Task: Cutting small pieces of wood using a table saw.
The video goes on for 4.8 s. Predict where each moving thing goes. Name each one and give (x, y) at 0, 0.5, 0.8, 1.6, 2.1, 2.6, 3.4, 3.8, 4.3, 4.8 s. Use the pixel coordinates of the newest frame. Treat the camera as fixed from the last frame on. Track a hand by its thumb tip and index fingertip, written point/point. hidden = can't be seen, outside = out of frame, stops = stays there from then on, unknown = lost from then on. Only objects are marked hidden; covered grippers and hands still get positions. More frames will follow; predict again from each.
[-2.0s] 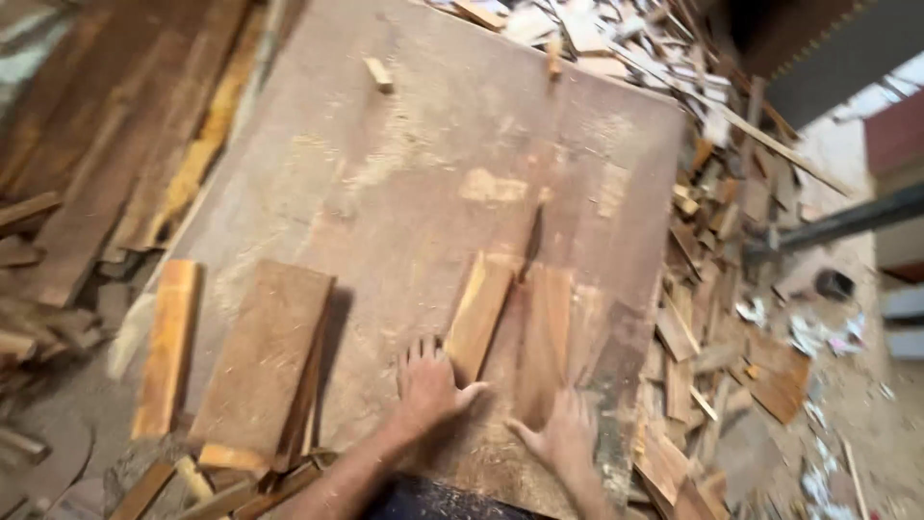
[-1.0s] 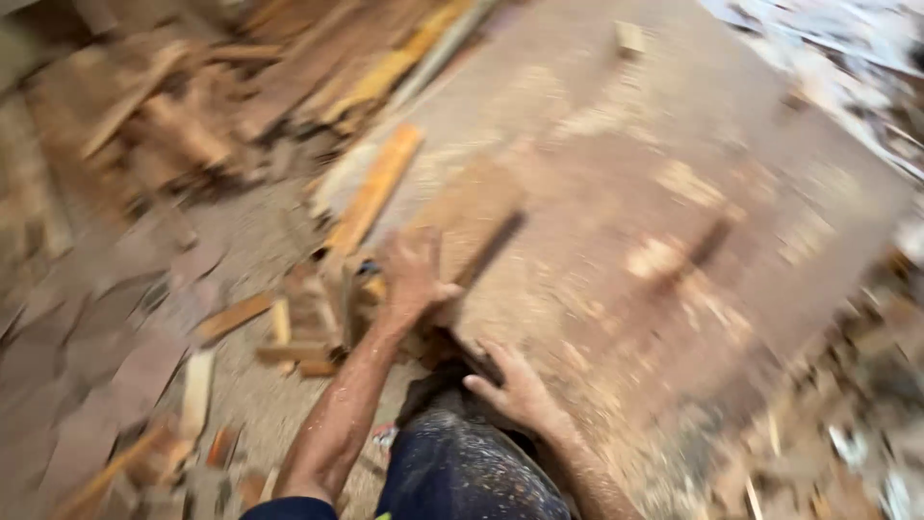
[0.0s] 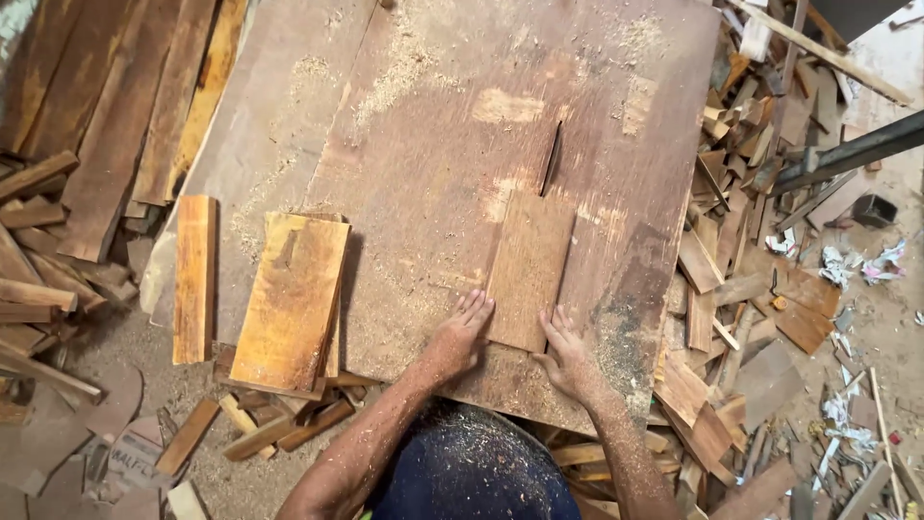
brown wooden board: (530, 272) (528, 227) (533, 196) (548, 135) (489, 227) (293, 365) hidden hidden hidden hidden
yellow-orange wooden board: (290, 303) (290, 303) (290, 303) (290, 303) (290, 303) (290, 303) (507, 331) (516, 306) (522, 262) (526, 233)
left hand: (472, 344)/(489, 299) (474, 296)/(489, 253) (481, 263)/(495, 219) (500, 202)/(512, 157) (497, 290)/(466, 256) (347, 379)/(315, 364) (460, 376)/(469, 372) (469, 375)/(473, 320) (475, 338)/(483, 283) (475, 303)/(486, 252)
right hand: (534, 356)/(543, 311) (531, 309)/(540, 264) (534, 275)/(546, 233) (544, 210)/(560, 171) (526, 304)/(562, 276) (403, 411)/(392, 359) (496, 377)/(516, 343) (525, 391)/(538, 342) (537, 343)/(541, 301) (538, 313)/(542, 272)

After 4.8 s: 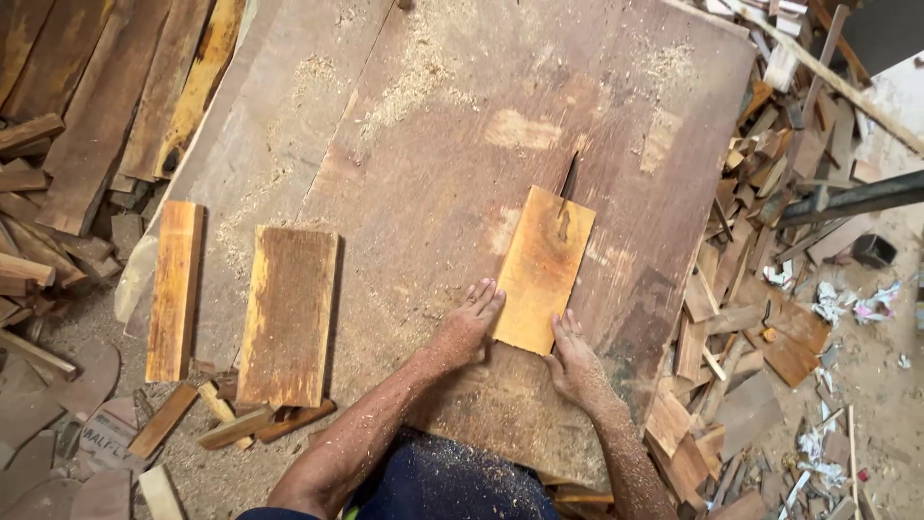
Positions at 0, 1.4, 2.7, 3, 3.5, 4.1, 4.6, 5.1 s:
yellow-orange wooden board: (543, 270) (556, 209) (570, 164) (575, 152) (499, 272) (195, 460) hidden hidden
dark board with yellow edges: (289, 316) (289, 316) (289, 316) (289, 316) (289, 316) (289, 316) (439, 336) (521, 331)
left hand: (481, 338)/(499, 287) (496, 275)/(515, 222) (510, 229)/(528, 178) (517, 219)/(534, 167) (484, 339)/(462, 306) (283, 440)/(195, 449) (441, 428)/(394, 357) (458, 408)/(480, 349)
right hand: (548, 357)/(557, 314) (549, 290)/(570, 248) (561, 244)/(582, 202) (567, 230)/(588, 191) (530, 354)/(563, 331) (373, 477)/(370, 416) (441, 474)/(478, 388) (519, 422)/(542, 377)

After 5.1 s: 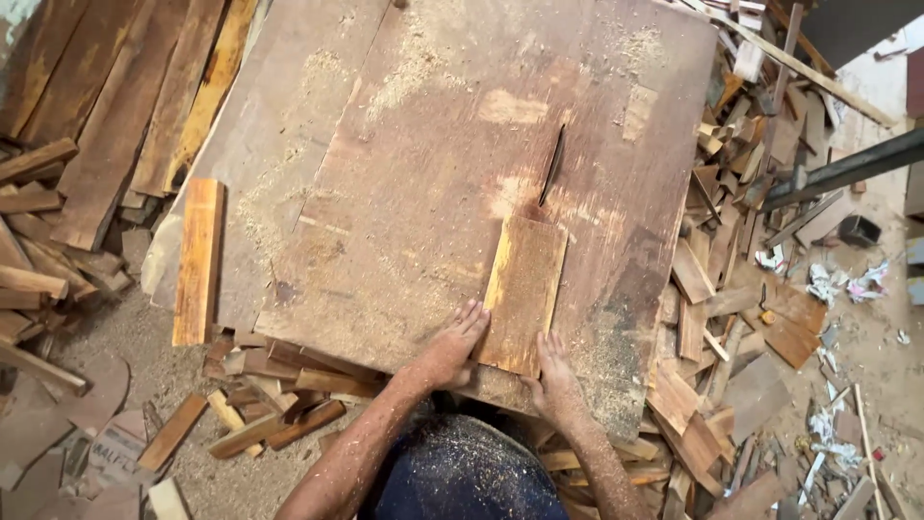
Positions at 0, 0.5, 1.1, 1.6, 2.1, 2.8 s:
dark board with yellow edges: (521, 295) (532, 262) (533, 219) (543, 179) (549, 148) (510, 207)
left hand: (466, 365)/(484, 306) (481, 327)/(492, 272) (483, 285)/(496, 227) (494, 234)/(506, 191) (501, 202)/(513, 159) (501, 263)/(490, 239)
right hand: (525, 376)/(544, 330) (526, 338)/(549, 297) (528, 294)/(549, 253) (538, 247)/(555, 219) (546, 218)/(559, 190) (542, 280)/(560, 256)

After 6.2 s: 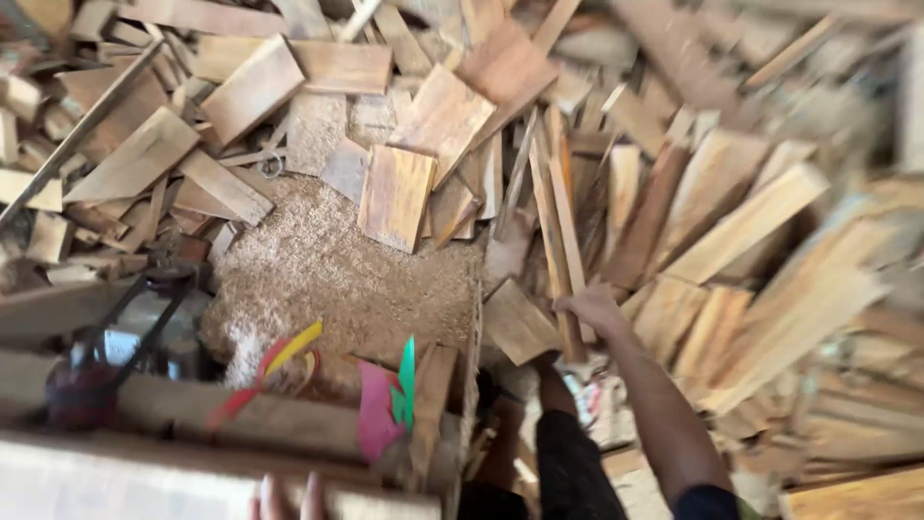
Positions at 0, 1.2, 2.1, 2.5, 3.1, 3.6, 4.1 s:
pale wooden slat: (567, 231) outside outside outside outside outside outside
long golden-brown wooden slat: (549, 238) outside outside outside outside outside outside
right hand: (564, 307)/(579, 300) outside outside outside outside outside outside

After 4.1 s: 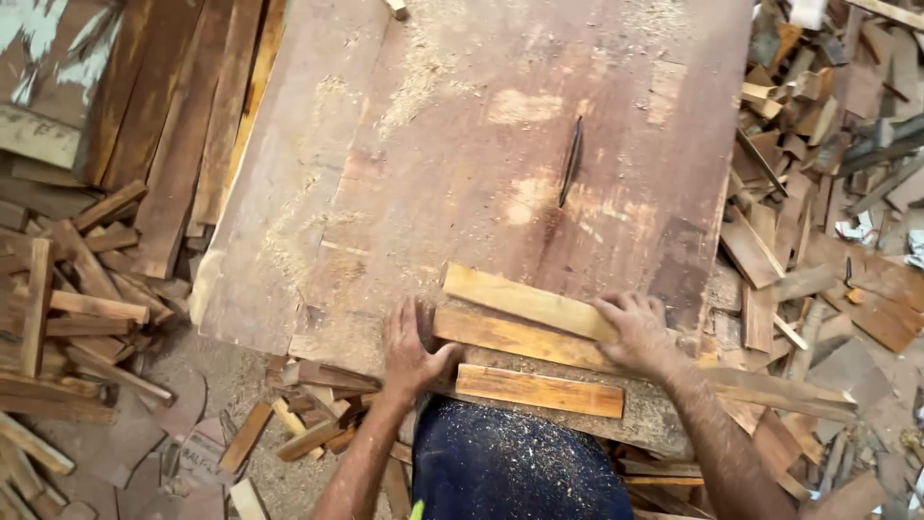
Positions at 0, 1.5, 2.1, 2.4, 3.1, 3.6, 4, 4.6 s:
short orange wooden slat: (539, 391) (508, 303) (518, 305) (522, 299) (524, 300) (491, 276) (485, 197) (498, 167)
pale wooden slat: (537, 303) (612, 323) (630, 337) (631, 325) (644, 326) (604, 318) (574, 236) (578, 225)
long golden-brown wooden slat: (621, 361) (608, 372) (613, 360) (591, 349) (594, 351) (576, 327) (590, 249) (606, 223)
left hand: (454, 342)/(420, 299) (515, 361)/(533, 304) (523, 361)/(546, 305) (528, 365)/(554, 300) (527, 364)/(554, 299) (495, 324)/(520, 279) (484, 245)/(510, 194) (492, 215)/(522, 162)
right hand: (580, 343)/(586, 301) (551, 331)/(556, 293) (626, 389)/(662, 335) (637, 347)/(652, 314) (640, 339)/(650, 312) (624, 358)/(642, 324) (620, 271)/(633, 239) (634, 249)/(646, 215)

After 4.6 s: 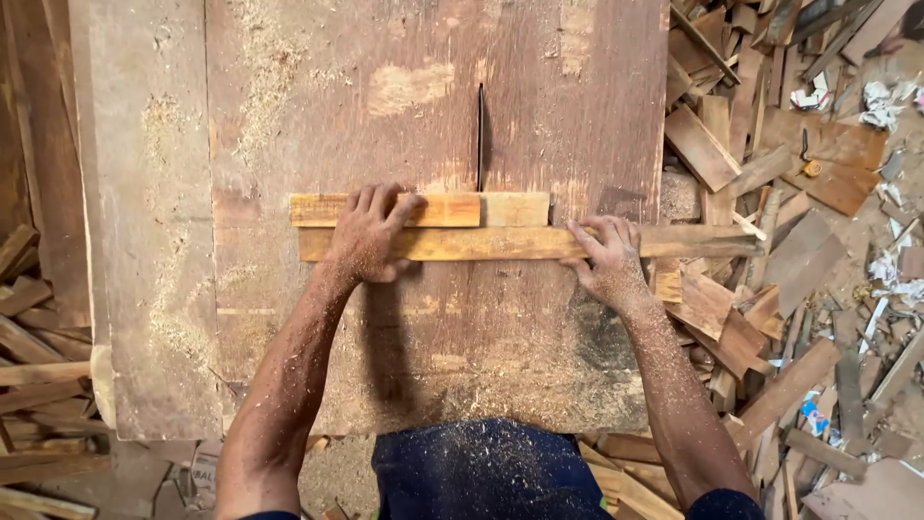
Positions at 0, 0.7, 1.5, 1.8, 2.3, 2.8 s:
short orange wooden slat: (384, 209) (378, 164) (401, 408) (427, 334) (424, 330) (405, 260)
pale wooden slat: (505, 209) (505, 168) (361, 379) (419, 371) stops
long golden-brown wooden slat: (527, 243) (516, 202) (486, 348) (486, 368) (501, 356) (509, 260)
left hand: (396, 258)/(413, 192) (396, 217)/(405, 147) (423, 428)/(431, 397) (373, 310)/(349, 290) (409, 324)/(393, 296) (434, 273)/(445, 249)
right hand: (564, 262)/(571, 221) (553, 225)/(561, 183) (451, 403)/(458, 340) (467, 378)/(480, 334) (469, 357)/(484, 316) (549, 275)/(555, 240)

